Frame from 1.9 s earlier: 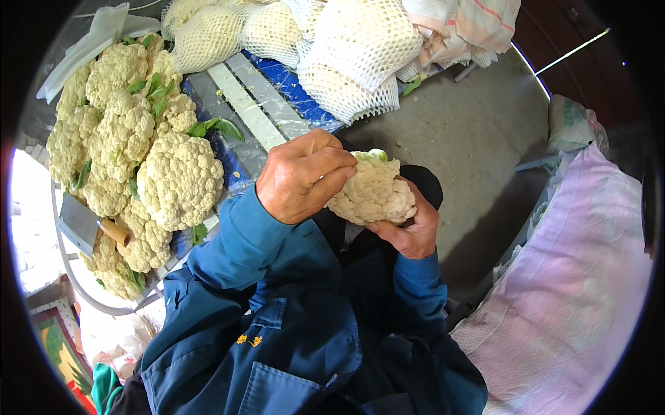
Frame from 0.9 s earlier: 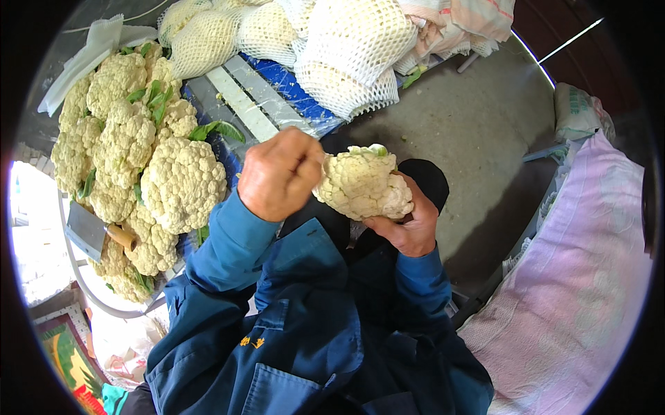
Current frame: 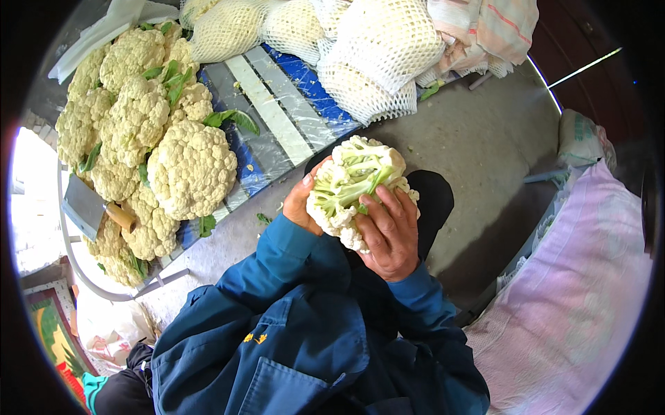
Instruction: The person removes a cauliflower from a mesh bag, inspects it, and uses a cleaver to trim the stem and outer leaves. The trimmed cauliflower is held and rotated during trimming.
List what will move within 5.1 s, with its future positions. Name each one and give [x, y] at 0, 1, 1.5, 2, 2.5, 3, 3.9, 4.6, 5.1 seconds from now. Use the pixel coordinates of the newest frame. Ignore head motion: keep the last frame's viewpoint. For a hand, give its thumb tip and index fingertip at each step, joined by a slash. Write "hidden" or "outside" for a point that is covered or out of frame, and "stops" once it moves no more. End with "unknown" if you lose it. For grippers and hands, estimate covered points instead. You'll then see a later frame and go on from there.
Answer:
small cauliflower head: [359, 189] [353, 197] [351, 201] [348, 200] [362, 197] [360, 201] [354, 203] stops
left hand: [305, 174]/[339, 155] [308, 184]/[343, 151] [296, 173]/[343, 162] [295, 174]/[342, 163] [339, 208]/[344, 160] [334, 196]/[330, 159] [332, 188]/[334, 180] [319, 191]/[326, 183] [319, 188]/[316, 186]
right hand: [358, 229]/[359, 215] [381, 197]/[401, 163] [384, 202]/[399, 167] [379, 201]/[393, 171] [385, 196]/[400, 174] [378, 204]/[392, 189] [366, 207]/[385, 190] [362, 206]/[383, 188] [359, 206]/[380, 187]

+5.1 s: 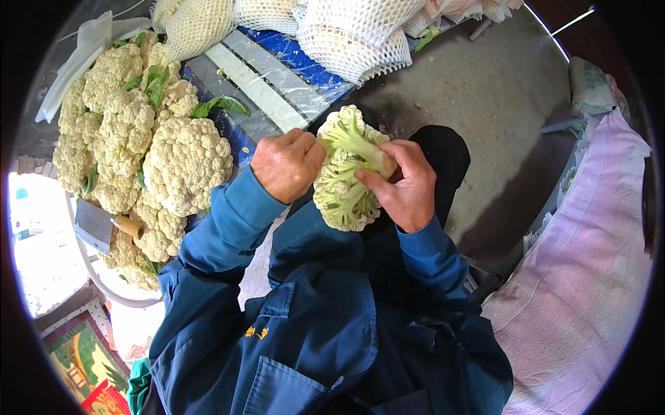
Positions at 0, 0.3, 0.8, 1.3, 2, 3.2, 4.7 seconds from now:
small cauliflower head: [350, 169] [350, 170] [351, 170] [382, 149] [368, 158] [375, 167] [373, 166]
left hand: [314, 159]/[311, 157] [316, 161]/[314, 154] [287, 157]/[288, 155] [313, 150]/[313, 140] [325, 150]/[323, 147] stops
right hand: [361, 171]/[381, 148] [362, 173]/[381, 149] [365, 175]/[383, 151] [402, 182]/[403, 151] [381, 171]/[381, 147] [337, 144]/[335, 135] [337, 145]/[336, 134]

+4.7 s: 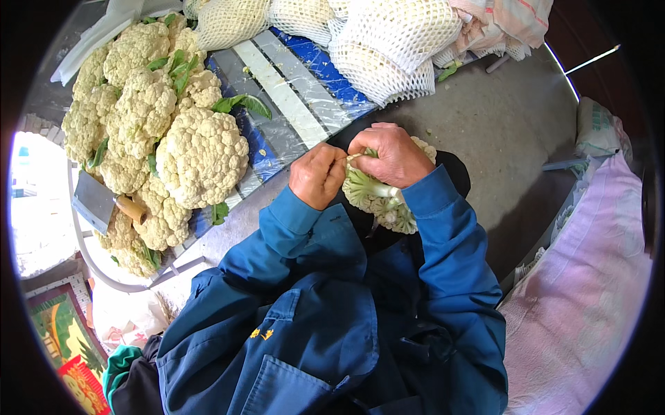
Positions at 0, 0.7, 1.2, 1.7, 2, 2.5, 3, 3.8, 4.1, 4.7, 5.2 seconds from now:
left hand: [343, 161]/[341, 159] [342, 162]/[341, 159] [344, 167]/[342, 161] [341, 164]/[341, 157] [345, 165]/[341, 160] [340, 162]/[339, 160] [341, 162]/[340, 156] [344, 162]/[342, 162] [342, 161]/[342, 160] [318, 173]/[313, 175] [341, 170]/[335, 169]

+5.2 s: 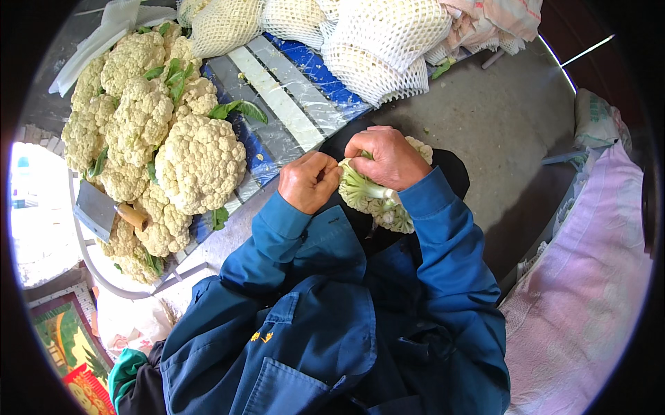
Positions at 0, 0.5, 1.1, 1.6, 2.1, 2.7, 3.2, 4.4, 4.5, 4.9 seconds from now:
small cauliflower head: [383, 187] [383, 187] [383, 187] [382, 186] [385, 179] [384, 174] [382, 174] [398, 164] [388, 159] [376, 147]
left hand: [338, 171]/[331, 170] [334, 169]/[332, 168] [319, 174]/[322, 172] [345, 173]/[344, 160] [342, 174]/[342, 162] [342, 174]/[343, 163] [344, 172]/[344, 161] [341, 137]/[388, 134] [336, 137]/[384, 129] [319, 127]/[365, 110]

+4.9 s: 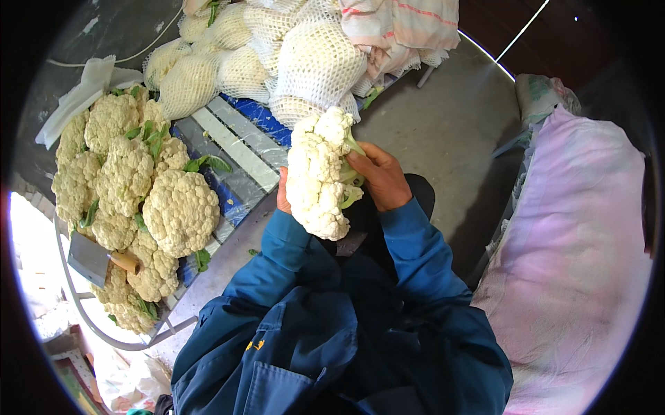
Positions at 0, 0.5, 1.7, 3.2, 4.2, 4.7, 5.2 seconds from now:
small cauliflower head: [322, 173] [361, 157] [390, 145] [330, 132] [326, 148] [314, 167] [335, 184]
left hand: [275, 168]/[309, 146] [320, 155]/[329, 139] [331, 130]/[354, 124] [286, 156]/[300, 129] [296, 163]/[301, 142] [284, 173]/[289, 158] [309, 184]/[313, 170]
right hand: [351, 155]/[342, 145] [416, 153]/[394, 142] [433, 146]/[420, 134] [364, 146]/[376, 118] [353, 145]/[360, 130] [342, 157]/[343, 147] [368, 182]/[367, 169]

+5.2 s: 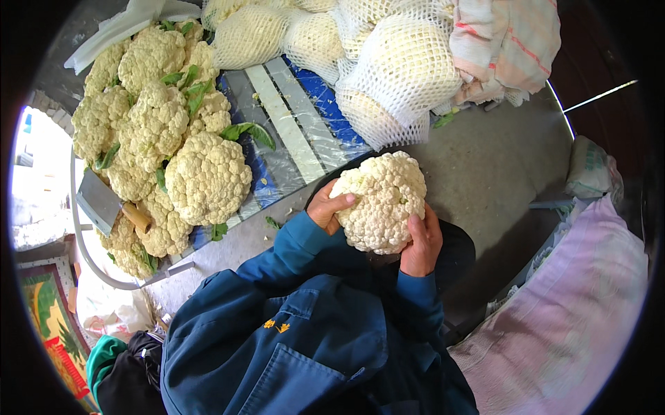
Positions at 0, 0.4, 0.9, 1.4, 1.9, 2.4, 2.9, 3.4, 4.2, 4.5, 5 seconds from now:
small cauliflower head: [379, 202] [395, 220] [402, 230] [403, 227] [402, 213] [406, 199] [406, 203] [404, 206] [403, 210] stops
left hand: [354, 195]/[361, 176] [373, 211]/[379, 191] [371, 210]/[386, 199] [378, 203]/[389, 198] [380, 197]/[374, 177] [380, 180]/[378, 160] [382, 177]/[380, 159] [366, 183]/[360, 160] [144, 243]/[138, 243] [145, 214]/[136, 218] [134, 205]/[130, 204]
right hand: [414, 216]/[417, 198] [430, 236]/[431, 216] [436, 248]/[437, 228] [435, 243]/[436, 225] [435, 223]/[434, 208] [439, 210]/[437, 199] [432, 218]/[435, 208] [427, 224]/[440, 217] [417, 228]/[427, 213] stops

